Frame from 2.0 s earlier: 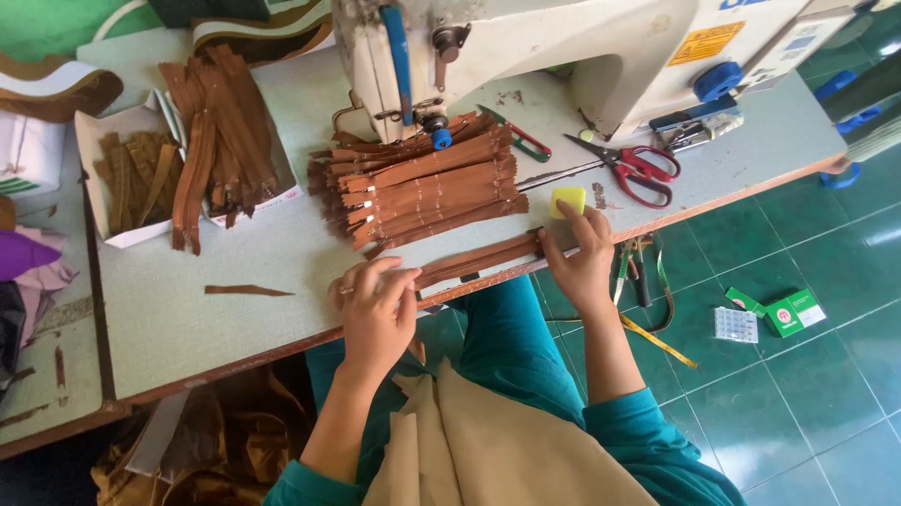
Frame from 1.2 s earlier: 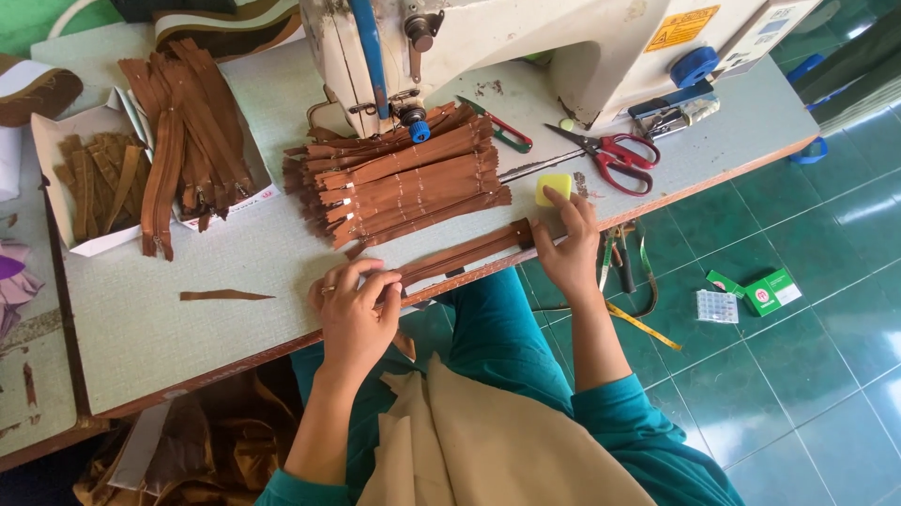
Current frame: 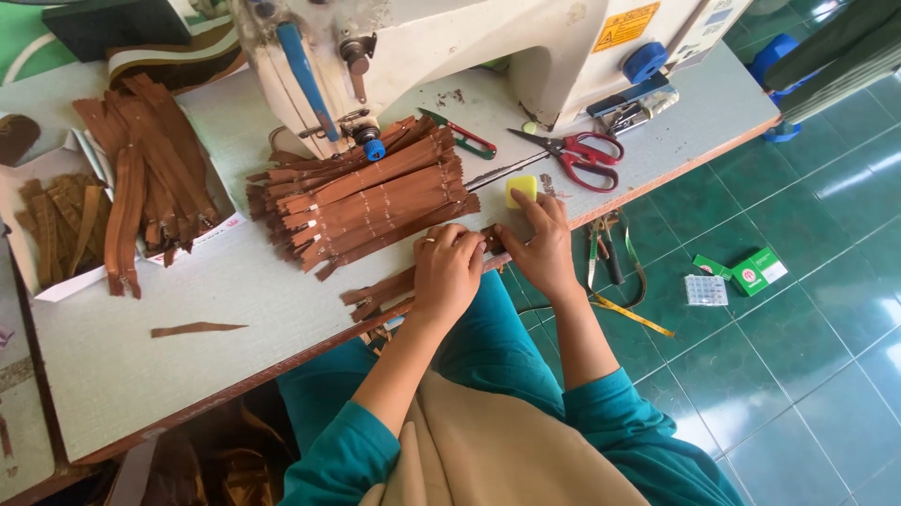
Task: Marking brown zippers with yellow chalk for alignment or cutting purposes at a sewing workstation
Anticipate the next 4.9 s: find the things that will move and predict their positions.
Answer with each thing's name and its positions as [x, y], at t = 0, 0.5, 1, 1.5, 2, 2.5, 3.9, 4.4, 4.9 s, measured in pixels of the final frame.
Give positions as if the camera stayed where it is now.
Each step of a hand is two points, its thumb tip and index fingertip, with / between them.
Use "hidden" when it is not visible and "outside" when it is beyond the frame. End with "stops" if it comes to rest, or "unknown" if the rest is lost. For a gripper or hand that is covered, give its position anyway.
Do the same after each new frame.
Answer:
yellow tailor's chalk: [522, 190] [525, 193] [493, 229] [503, 231] [492, 242] [501, 213] [435, 254] [447, 265] [439, 270]
left hand: [480, 246]/[479, 239] [482, 247]/[480, 243] [483, 249]/[482, 243] [481, 246]/[481, 245] [482, 246]/[481, 246] [481, 246]/[481, 245] [427, 269]/[427, 268] stops
right hand: [501, 228]/[515, 192] [508, 227]/[518, 196] [496, 238]/[488, 219] [507, 239]/[504, 218] [498, 254]/[496, 234] [506, 221]/[508, 195] [443, 262]/[436, 241] [452, 275]/[451, 255] [448, 277]/[444, 260]

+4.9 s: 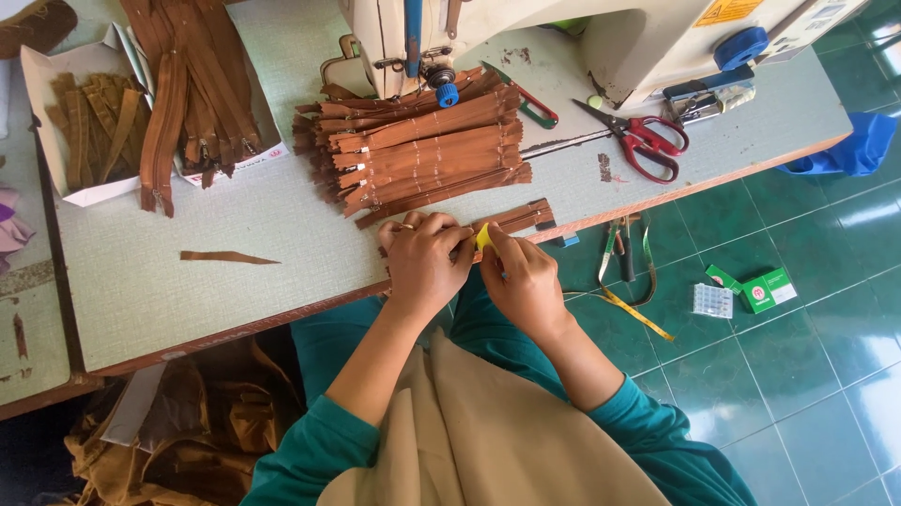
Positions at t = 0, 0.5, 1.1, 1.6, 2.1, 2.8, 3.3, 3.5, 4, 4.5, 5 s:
yellow tailor's chalk: [483, 238] [502, 191] [493, 202] [460, 228] [474, 237] [470, 247] [479, 229] [478, 199] [475, 201] [474, 201] [423, 241]
brown zipper: [472, 236] [473, 235] [462, 239] [453, 239] [455, 239] [454, 238] [457, 239] [458, 239] [435, 247] [434, 247] [441, 241]
left hand: [474, 235]/[471, 237] [470, 237]/[471, 238] [447, 243]/[449, 243] [448, 244]/[448, 247] [449, 240]/[448, 246] [449, 241]/[448, 245] [447, 241]/[448, 246] [446, 243]/[448, 246] [388, 260]/[394, 252] [401, 255]/[402, 258] [400, 254]/[400, 257]
right hand: [490, 246]/[491, 227] [502, 201]/[507, 173] [499, 208]/[502, 183] [468, 236]/[462, 212] [478, 246]/[478, 221] [475, 255]/[473, 232] [487, 236]/[485, 209] [479, 207]/[482, 183] [476, 208]/[477, 181] [477, 211]/[478, 184] [433, 245]/[426, 221]

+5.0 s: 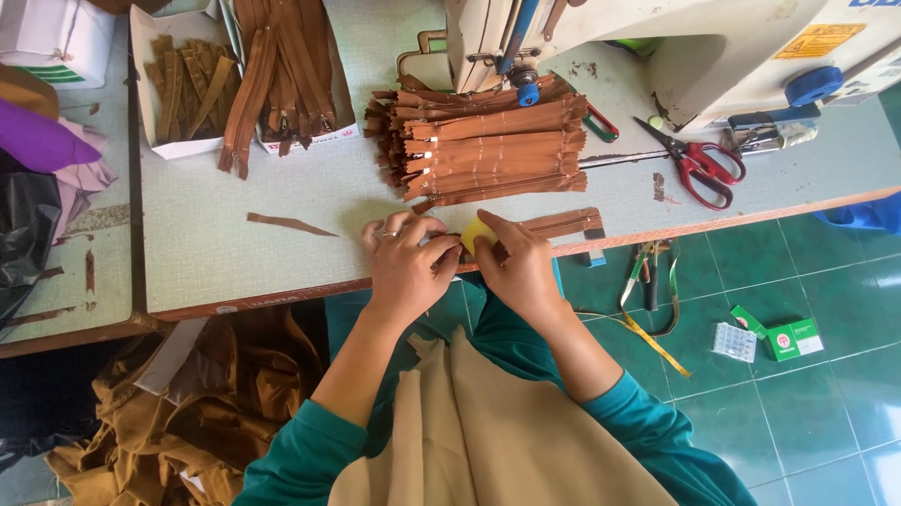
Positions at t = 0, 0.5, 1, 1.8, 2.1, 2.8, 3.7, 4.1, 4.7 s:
yellow tailor's chalk: [477, 233] [474, 227] [473, 246] [596, 206] [595, 219] [620, 196] [633, 191] [648, 187] [593, 216]
brown zipper: [496, 236] [496, 235] [497, 236] [491, 240] [493, 256] [499, 241] stops
left hand: [454, 243]/[454, 246] [457, 242]/[456, 244] [459, 242]/[456, 245] [463, 255]/[458, 249] [458, 268]/[459, 260] [461, 244]/[446, 243] [575, 230]/[575, 226] stops
right hand: [486, 239]/[484, 215] [481, 233]/[480, 208] [482, 255]/[480, 230] [600, 220]/[582, 212] [581, 248]/[585, 229] [603, 219]/[612, 201] [602, 217]/[622, 195] [627, 208]/[633, 195] [598, 224]/[597, 202]

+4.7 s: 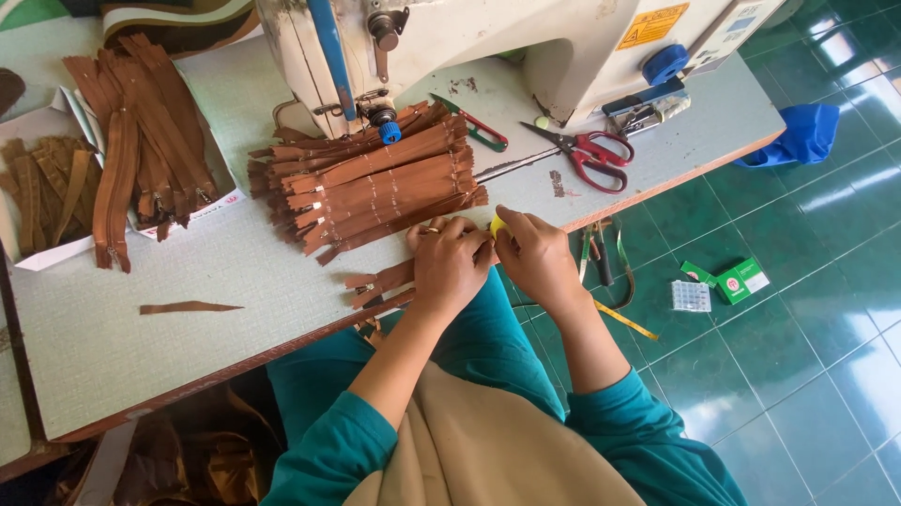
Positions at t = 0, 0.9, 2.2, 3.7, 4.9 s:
yellow tailor's chalk: [497, 225] [507, 246] [520, 271] [453, 244] [458, 300]
brown zipper: [417, 270] [415, 270] [437, 257] stops
left hand: [490, 240]/[488, 241] [490, 239]/[487, 243] [429, 264]/[432, 262] stops
right hand: [503, 232]/[496, 211] [509, 252]/[506, 235] [527, 285]/[503, 230] [458, 249]/[458, 231] [466, 306]/[439, 248]

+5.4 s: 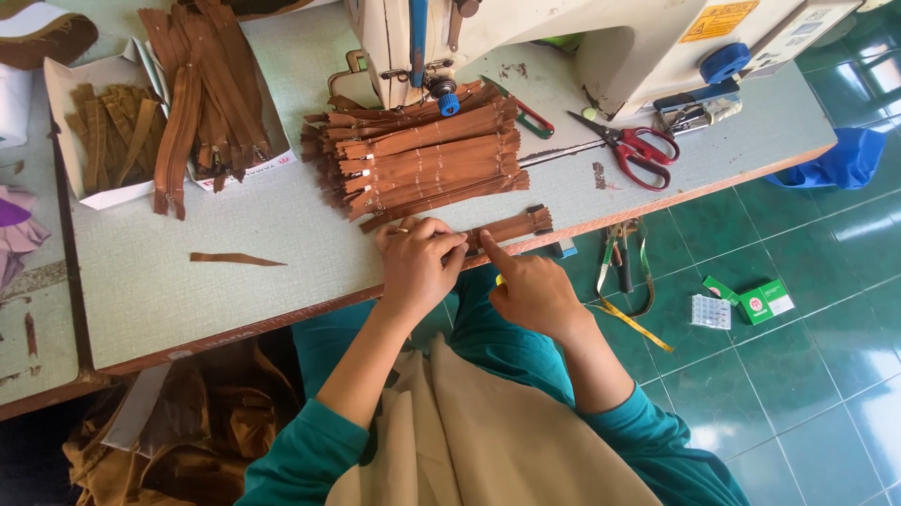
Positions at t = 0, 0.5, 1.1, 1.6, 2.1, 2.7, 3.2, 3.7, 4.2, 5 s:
yellow tailor's chalk: [500, 280] [495, 255] [456, 230] [469, 244] [462, 249] hidden hidden [439, 247] [417, 237] [447, 249]
brown zipper: [470, 239] [458, 245] [451, 245] [454, 245] [452, 245] [449, 245] [442, 249] [427, 253] stops
left hand: [461, 243]/[462, 244] [446, 248]/[446, 251] [449, 249]/[448, 248] [450, 247]/[448, 249] [449, 246]/[447, 251] [431, 245]/[438, 239] [402, 258]/[405, 257] stops
right hand: [507, 291]/[481, 237] [502, 257]/[488, 219] [463, 239]/[463, 220] [475, 251]/[478, 232] [468, 258]/[468, 241] [493, 290]/[462, 241] [496, 287]/[461, 239] [444, 252]/[437, 225] [424, 241]/[419, 225] [454, 254]/[452, 231]

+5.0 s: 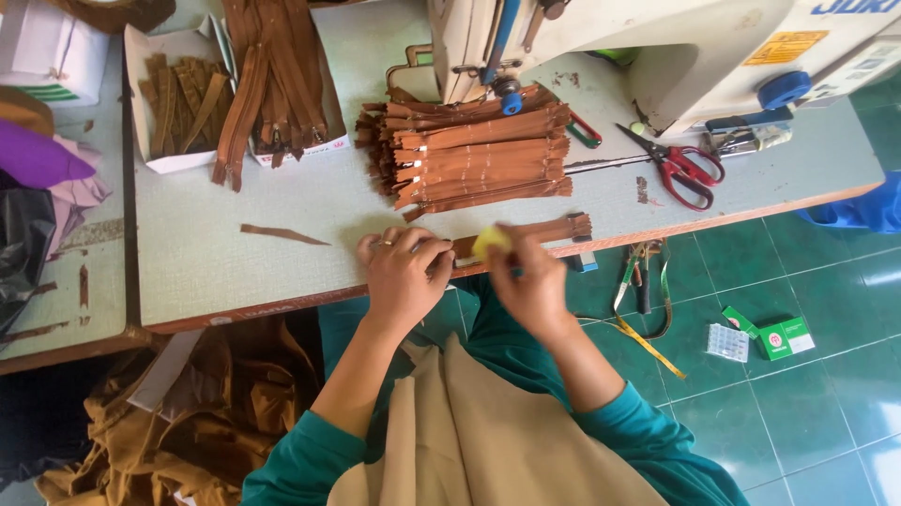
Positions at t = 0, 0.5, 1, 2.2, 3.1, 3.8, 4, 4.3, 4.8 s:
yellow tailor's chalk: [490, 243] [592, 202] [592, 118] [578, 120] [589, 131] [594, 176] [584, 182] [536, 186] [501, 202]
brown zipper: [476, 243] [498, 242] [485, 143] [478, 129] stops
brown zipper: [244, 114] [244, 114] [244, 114] [244, 114] [244, 114] [250, 101] [241, 99] [347, 157] [479, 238]
left hand: [448, 247]/[448, 250] [448, 255]/[446, 230] [426, 156]/[422, 130] [439, 205]/[425, 135] [421, 197]/[411, 147] [245, 155]/[218, 138] [227, 153]/[218, 147] [326, 180]/[337, 167] [490, 276]/[485, 261]
right hand: [496, 249]/[497, 226] [580, 230]/[589, 199] [568, 145]/[585, 116] [548, 169]/[576, 116] [547, 174]/[584, 132] [556, 213]/[590, 176] [552, 218]/[581, 181] [497, 235]/[531, 190] [485, 228]/[490, 206]

